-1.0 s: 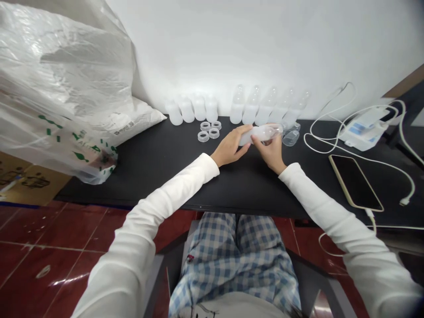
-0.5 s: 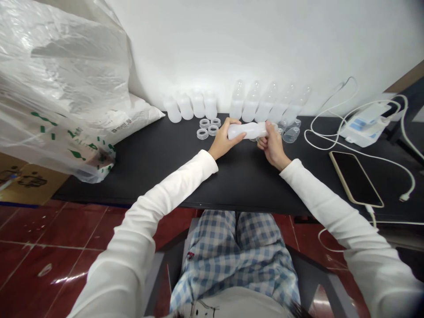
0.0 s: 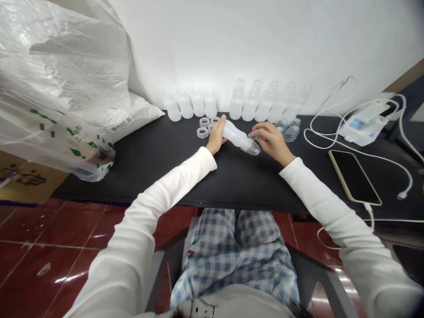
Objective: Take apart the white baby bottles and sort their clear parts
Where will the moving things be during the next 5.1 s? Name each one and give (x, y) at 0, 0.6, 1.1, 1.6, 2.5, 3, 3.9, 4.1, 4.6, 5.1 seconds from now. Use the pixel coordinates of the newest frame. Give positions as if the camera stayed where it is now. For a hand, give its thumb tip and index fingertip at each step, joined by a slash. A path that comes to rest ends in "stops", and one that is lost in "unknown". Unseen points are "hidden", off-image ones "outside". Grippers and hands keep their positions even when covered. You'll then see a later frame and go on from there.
clear dome cap: (254, 148) (261, 137) (260, 134) (259, 133) (265, 132) (259, 131) (255, 133) (256, 132) (258, 134) (255, 132)
translucent screw ring: (246, 144) (252, 136) (250, 132) (248, 130) (254, 129) (249, 129) (245, 131) stops
left hand: (224, 108)/(230, 128) (222, 108)/(230, 122) (222, 108)/(230, 129) (217, 108)/(227, 127) (237, 116)/(233, 116) (227, 108)/(227, 125) (219, 108)/(226, 123) stops
right hand: (255, 134)/(248, 135) (256, 127)/(253, 133) (248, 140)/(249, 132) (249, 138)/(251, 123) (260, 129)/(256, 122) (251, 135)/(246, 130) (247, 139)/(247, 126) (254, 136)/(245, 133) (250, 135)/(251, 131) (254, 136)/(245, 132)

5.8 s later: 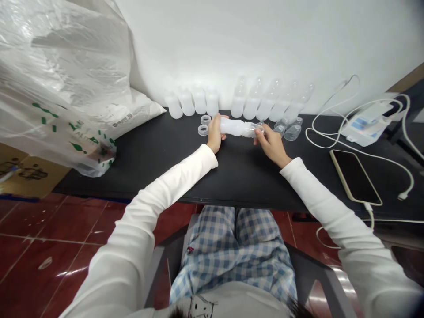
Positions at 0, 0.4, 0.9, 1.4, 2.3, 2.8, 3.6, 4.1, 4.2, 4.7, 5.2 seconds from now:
white baby bottle body: (231, 126) (230, 127) (230, 126) (229, 125) (230, 126) (231, 126) (228, 108) (235, 129) (235, 130) (232, 123) (227, 119)
clear dome cap: (258, 131) (257, 129) (258, 131) (257, 128) (256, 132) (260, 132) (267, 129) (265, 130) (265, 129) (258, 134) (277, 130)
translucent screw ring: (247, 129) (246, 128) (246, 129) (245, 126) (245, 127) (246, 126) (232, 91) (243, 130) (244, 131) (236, 117) (225, 106)
clear bottle nipple: hidden hidden hidden hidden hidden (252, 128) (234, 83) (245, 130) (246, 132) (238, 113) (223, 96)
left hand: (219, 107)/(227, 119) (218, 107)/(225, 119) (219, 108)/(226, 119) (217, 112)/(225, 119) (218, 112)/(226, 119) (218, 110)/(225, 119) (224, 103)/(230, 105) (237, 140)/(238, 122) (237, 141)/(238, 124) (235, 135)/(232, 119) (233, 126)/(231, 112)
right hand: (255, 129)/(253, 136) (257, 132)/(249, 127) (250, 136)/(253, 124) (254, 134)/(247, 129) (245, 141)/(250, 122) (252, 134)/(255, 121) (259, 127)/(265, 117) (258, 132)/(261, 121) (259, 133)/(261, 122) (247, 137)/(254, 125) (272, 127)/(274, 123)

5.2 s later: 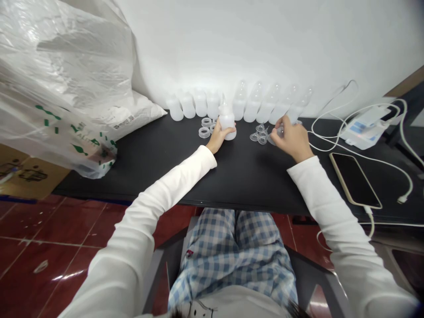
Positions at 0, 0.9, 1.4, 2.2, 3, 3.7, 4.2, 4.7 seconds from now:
white baby bottle body: (227, 122) (230, 120) (236, 123) (243, 134) (242, 138) (241, 137) (242, 140) (243, 137)
translucent screw ring: (225, 109) (232, 108) (245, 115) (257, 134) (256, 137) (255, 137) (256, 142) (259, 136)
clear bottle nipple: (224, 99) (233, 100) (250, 111) (263, 135) (262, 139) (262, 139) (262, 143) (265, 137)
left hand: (234, 129)/(231, 115) (237, 129)/(230, 118) (240, 133)/(235, 120) (240, 137)/(247, 124) (242, 146)/(247, 131) (241, 145)/(242, 131) (239, 145)/(242, 132) (243, 144)/(242, 130)
right hand: (272, 130)/(274, 126) (265, 134)/(266, 132) (268, 134)/(266, 137) (260, 132)/(262, 139) (252, 143)/(249, 137) (258, 143)/(249, 133) (254, 140)/(255, 138) (253, 140)/(254, 130)

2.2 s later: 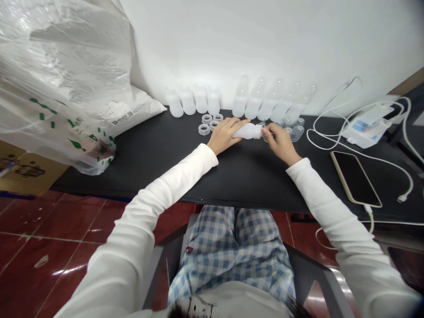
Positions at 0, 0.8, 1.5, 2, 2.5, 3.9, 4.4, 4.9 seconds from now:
white baby bottle body: (244, 132) (243, 135) (242, 135) (243, 138) (244, 134) (225, 101) stops
translucent screw ring: (258, 132) (257, 135) (257, 134) (257, 140) (260, 133) (252, 137) (251, 137) (246, 136)
clear bottle nipple: (264, 133) (263, 137) (263, 136) (263, 140) (266, 135) (258, 138) (257, 136) (253, 136)
left hand: (240, 135)/(248, 121) (243, 144)/(248, 128) (241, 142)/(243, 129) (240, 142)/(243, 129) (244, 141)/(243, 128) (233, 103)/(226, 90) (242, 129)/(245, 130) (244, 128)/(245, 133)
right hand: (262, 129)/(263, 137) (253, 141)/(250, 135) (259, 141)/(250, 131) (255, 138)/(256, 135) (254, 137)/(255, 127) (248, 145)/(252, 131) (248, 139)/(255, 132) (250, 137)/(251, 135)

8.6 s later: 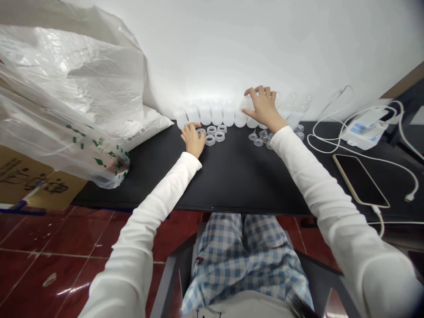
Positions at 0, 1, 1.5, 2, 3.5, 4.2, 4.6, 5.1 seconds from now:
white baby bottle body: (242, 115) (241, 142) (235, 147) (234, 145) (228, 123) (241, 115) stops
clear cap with ring and nipple: (248, 97) (261, 138) (257, 142) (254, 143) (257, 143) (266, 135) (266, 135) (255, 144)
left hand: (200, 132)/(200, 128) (247, 148)/(239, 137) (237, 132)/(231, 141) (235, 132)/(228, 141) (228, 123)/(230, 124) (244, 125)/(238, 120) (240, 126)/(240, 125) (253, 143)/(248, 147)

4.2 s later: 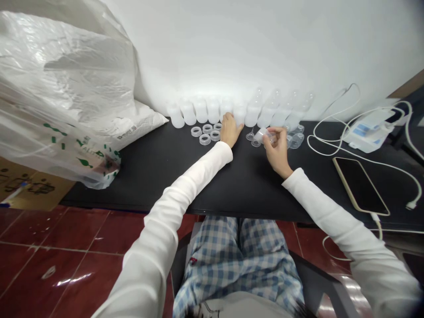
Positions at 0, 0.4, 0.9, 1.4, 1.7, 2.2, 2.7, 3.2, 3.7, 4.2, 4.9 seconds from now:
clear cap with ring and nipple: (264, 136) (264, 136) (252, 145) (244, 145) (243, 154) (247, 150) (250, 141) (251, 140) (250, 151) (249, 146) (252, 145)
left hand: (242, 124)/(236, 119) (238, 125)/(238, 124) (249, 144)/(245, 148) (240, 141)/(233, 145) (238, 142)/(234, 148) (232, 140)/(234, 146) (236, 146)/(234, 142) (244, 141)/(243, 148) (244, 150)/(243, 150) (242, 148)/(239, 149) (248, 145)/(244, 148)
right hand: (264, 135)/(267, 130) (260, 135)/(265, 129) (251, 141)/(253, 142) (241, 153)/(245, 143) (248, 153)/(242, 159) (247, 147)/(246, 144) (246, 146)/(252, 140) (249, 144)/(253, 134) (243, 148)/(247, 146) (242, 150)/(244, 142) (249, 143)/(249, 140)

